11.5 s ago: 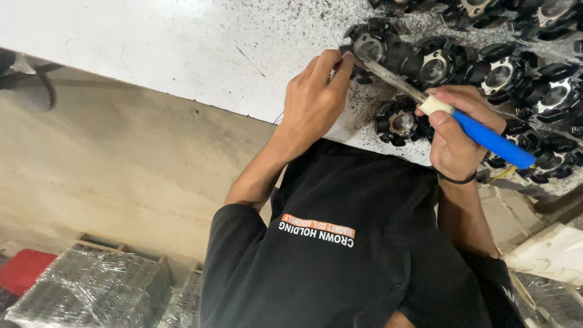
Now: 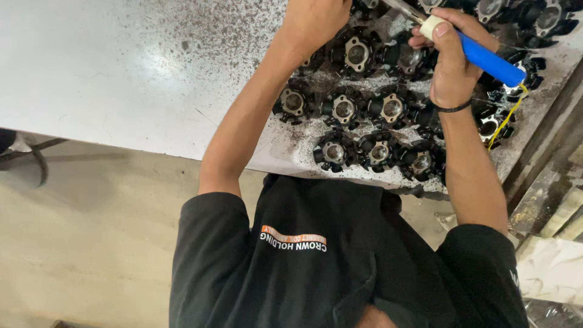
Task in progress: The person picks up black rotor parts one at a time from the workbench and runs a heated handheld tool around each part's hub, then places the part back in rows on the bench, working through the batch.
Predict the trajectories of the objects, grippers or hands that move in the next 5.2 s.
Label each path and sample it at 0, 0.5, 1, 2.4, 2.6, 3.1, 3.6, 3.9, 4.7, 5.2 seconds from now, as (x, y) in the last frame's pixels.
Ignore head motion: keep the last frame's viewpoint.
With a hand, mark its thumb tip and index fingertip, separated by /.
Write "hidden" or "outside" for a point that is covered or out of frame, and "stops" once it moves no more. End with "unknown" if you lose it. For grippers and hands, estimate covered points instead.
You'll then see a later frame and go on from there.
soldering iron with blue handle: (435, 28) (434, 27) (464, 70) (416, 98) (416, 99) (398, 158) (398, 156) (398, 157) (397, 159) (394, 159)
right hand: (442, 30)/(435, 14) (441, 29)/(434, 13) (465, 75)/(460, 56) (426, 99)/(419, 83) (421, 99)/(415, 84) (406, 162)/(400, 145) (406, 160)/(400, 146) (409, 159)/(400, 145) (405, 162)/(398, 147) (403, 162)/(397, 146)

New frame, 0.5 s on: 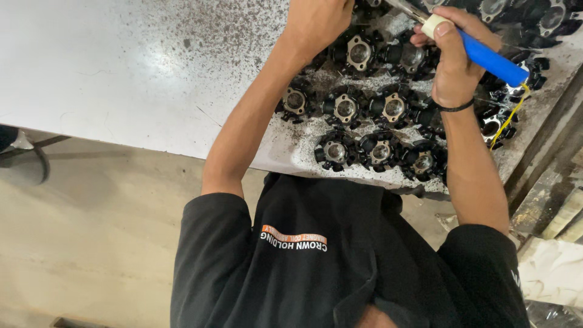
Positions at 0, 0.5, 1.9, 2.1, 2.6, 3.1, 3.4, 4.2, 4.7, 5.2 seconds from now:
soldering iron with blue handle: (437, 26) (467, 70) (418, 98) (418, 99) (399, 158) (399, 157) (400, 157) (398, 159) (396, 159) (423, 167)
right hand: (444, 28)/(437, 13) (468, 75)/(463, 56) (429, 99)/(421, 83) (424, 99)/(417, 84) (407, 162)/(402, 145) (408, 160)/(402, 146) (410, 159)/(402, 145) (406, 162)/(400, 147) (404, 162)/(398, 147) (431, 176)/(425, 155)

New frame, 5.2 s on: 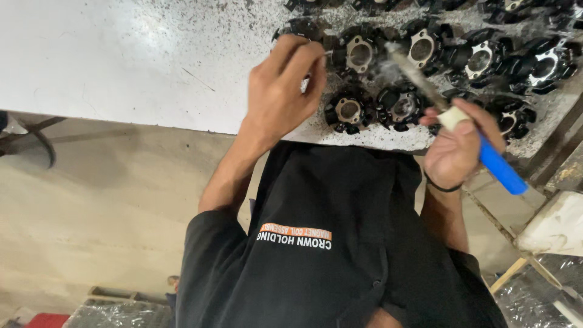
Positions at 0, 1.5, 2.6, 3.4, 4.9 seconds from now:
soldering iron with blue handle: (454, 119) (426, 151) (441, 177) (436, 175) (459, 122)
thin solder wire: (324, 55) (277, 153) (292, 133) hidden hidden
left hand: (316, 63)/(319, 54) (331, 137)/(337, 120) (368, 121)/(384, 107) (373, 120)/(384, 106) (383, 64)/(403, 46)
right hand: (465, 130)/(456, 105) (430, 157)/(419, 138) (449, 179)/(452, 169) (445, 176)/(451, 166) (465, 122)/(460, 108)

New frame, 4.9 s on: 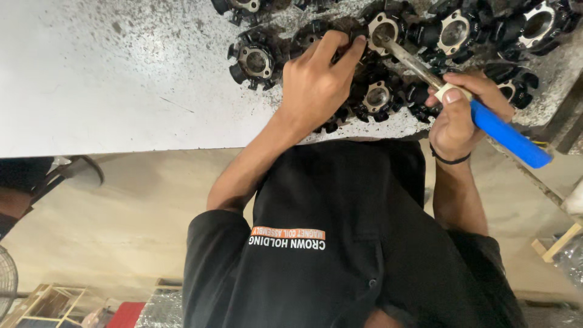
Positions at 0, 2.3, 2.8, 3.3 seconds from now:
soldering iron with blue handle: (453, 96) (472, 14) (478, 7) (479, 6)
left hand: (353, 50)/(367, 29) outside unknown
right hand: (458, 95)/(454, 79) (478, 10)/outside outside outside

